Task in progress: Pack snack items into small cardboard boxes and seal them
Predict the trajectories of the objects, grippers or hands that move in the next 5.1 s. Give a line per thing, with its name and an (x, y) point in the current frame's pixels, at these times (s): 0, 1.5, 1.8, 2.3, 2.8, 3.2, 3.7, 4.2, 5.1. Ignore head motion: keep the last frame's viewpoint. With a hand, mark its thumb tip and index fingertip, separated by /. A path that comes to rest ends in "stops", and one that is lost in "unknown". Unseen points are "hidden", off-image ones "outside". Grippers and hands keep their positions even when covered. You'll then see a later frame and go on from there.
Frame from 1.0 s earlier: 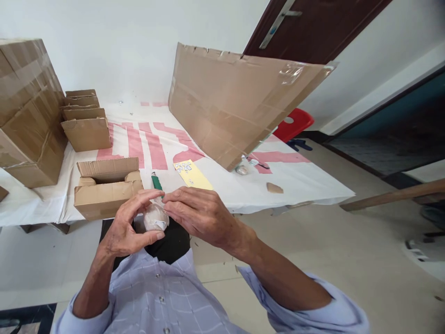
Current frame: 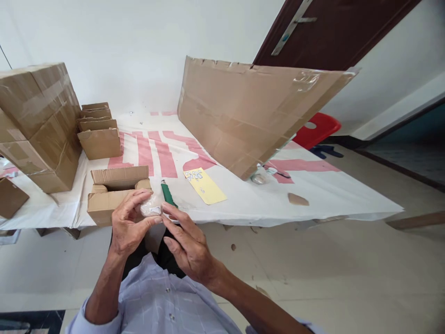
crumpled ball of clear tape: (151, 205) (160, 206) (160, 206) (164, 204) (227, 173) (233, 177) (230, 180) stops
small cardboard box: (117, 197) (117, 197) (117, 197) (117, 197) (117, 197) (120, 195) (132, 198) (135, 202) (139, 204)
left hand: (163, 218)/(152, 196) (157, 204)/(154, 193) (157, 204)/(153, 194) (160, 200)/(156, 191) (122, 191)/(115, 181) (98, 188)/(95, 185) (110, 195)/(108, 187) (114, 198)/(118, 197) (127, 217)/(119, 191)
right hand: (169, 234)/(159, 213) (161, 212)/(156, 190) (154, 215)/(155, 193) (153, 213)/(156, 191) (221, 174)/(224, 170) (230, 177)/(232, 176) (202, 172)/(199, 171) (145, 205)/(142, 198) (147, 238)/(153, 236)

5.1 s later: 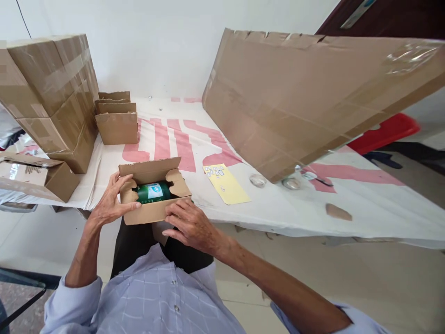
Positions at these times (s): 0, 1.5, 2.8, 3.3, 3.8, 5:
small cardboard box: (154, 193) (154, 183) (151, 181) stops
green snack can: (154, 192) (151, 189) (148, 135) (152, 136) (150, 138) (146, 126)
left hand: (141, 204)/(134, 177) (133, 211)/(121, 165) unknown
right hand: (161, 228)/(166, 227) (158, 196)/(151, 181) (177, 126)/(164, 122) (182, 120)/(166, 130) (180, 120)/(162, 133) (175, 115)/(161, 115)

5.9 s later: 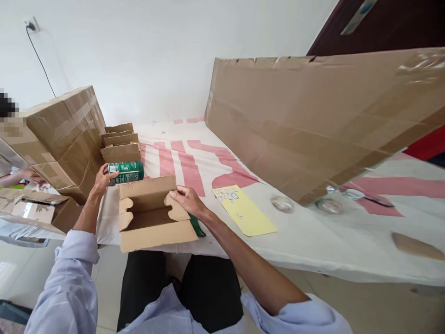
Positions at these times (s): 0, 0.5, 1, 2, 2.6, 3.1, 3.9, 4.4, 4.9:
small cardboard box: (154, 216) (144, 194) (120, 184) (121, 149) stops
small cardboard box: (46, 212) (46, 212) (46, 212) (46, 212) (59, 215) (81, 214) (115, 213) (133, 215) (140, 216)
left hand: (119, 172)/(110, 162) (106, 167)/(101, 162) (137, 204)/(135, 207) (141, 163)/(138, 160) (55, 206)/(46, 200) unknown
right hand: (166, 192)/(175, 198) (161, 177)/(169, 183) (146, 174)/(147, 173) (190, 221)/(187, 212) (190, 225)/(189, 216) (189, 225)/(188, 217) (189, 222)/(188, 214) (161, 206)/(157, 201) (164, 199)/(163, 192)

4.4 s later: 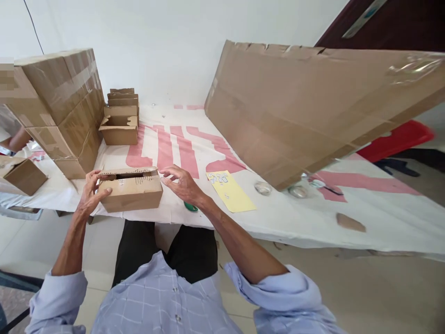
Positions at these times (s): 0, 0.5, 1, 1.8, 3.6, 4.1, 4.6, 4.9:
crumpled ball of clear tape: (263, 187) (263, 187) (263, 187) (263, 187) (269, 177) (266, 178) (267, 179) (262, 184)
small cardboard box: (131, 189) (137, 190) (138, 190) (139, 189) hidden hidden (140, 182) (146, 186)
left hand: (110, 188)/(107, 179) (119, 187)/(118, 183) stops
right hand: (161, 179)/(158, 176) (164, 174)/(163, 168) (159, 171)/(158, 175) (163, 158)/(166, 159) (275, 176)/(269, 179) (264, 184)/(260, 182) (262, 181)/(263, 180) (266, 185)/(259, 185)

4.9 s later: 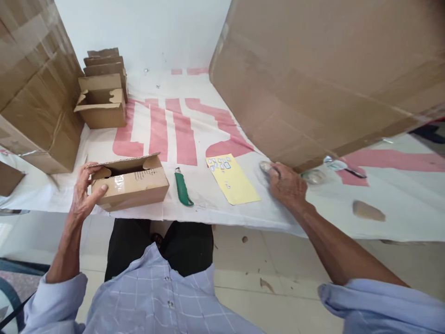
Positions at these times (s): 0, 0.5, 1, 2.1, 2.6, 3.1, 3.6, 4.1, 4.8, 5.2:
small cardboard box: (130, 183) (137, 193) (130, 195) (137, 200) (137, 199) (133, 200) (133, 198) stops
red snack bag: hidden hidden hidden (137, 199) (137, 199) (134, 193) (130, 186) (138, 156) (114, 129) (110, 130)
left hand: (108, 185)/(103, 171) (117, 194)/(113, 176) (107, 182)/(113, 175) (125, 201)/(120, 181) (108, 211)/(99, 179) (116, 214)/(102, 172) (120, 211)/(105, 166) (109, 180)/(97, 147) (89, 134)/(84, 131) (97, 139)/(99, 134)
right hand: (271, 169)/(263, 169) (195, 165)/(186, 165) (135, 185)/(127, 186) (142, 213)/(144, 212) (166, 194)/(169, 193) unknown

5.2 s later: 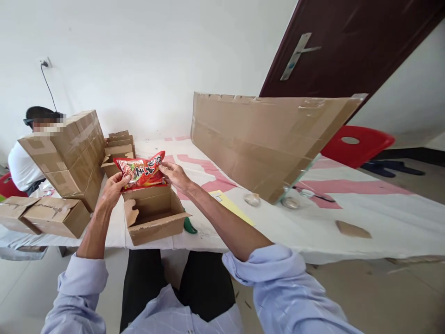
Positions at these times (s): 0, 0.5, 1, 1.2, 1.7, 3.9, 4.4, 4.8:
small cardboard box: (155, 215) (155, 215) (155, 215) (155, 215) (155, 215) (156, 208) (134, 189) (122, 179)
red snack bag: (141, 172) (141, 172) (141, 171) (140, 170) (140, 174) (124, 171) (125, 167) hidden
left hand: (133, 176)/(130, 176) (135, 176)/(131, 174) (132, 175)/(129, 173) (131, 175)/(129, 173) (133, 181)/(130, 177) (118, 171)/(116, 173) (129, 209)/(127, 210) (136, 192)/(133, 195)
right hand: (154, 166)/(156, 167) (152, 166)/(158, 168) (153, 166)/(159, 167) (153, 170)/(158, 168) (153, 175)/(158, 173) (164, 199)/(171, 201) (144, 182)/(148, 184) (164, 186)/(166, 183)

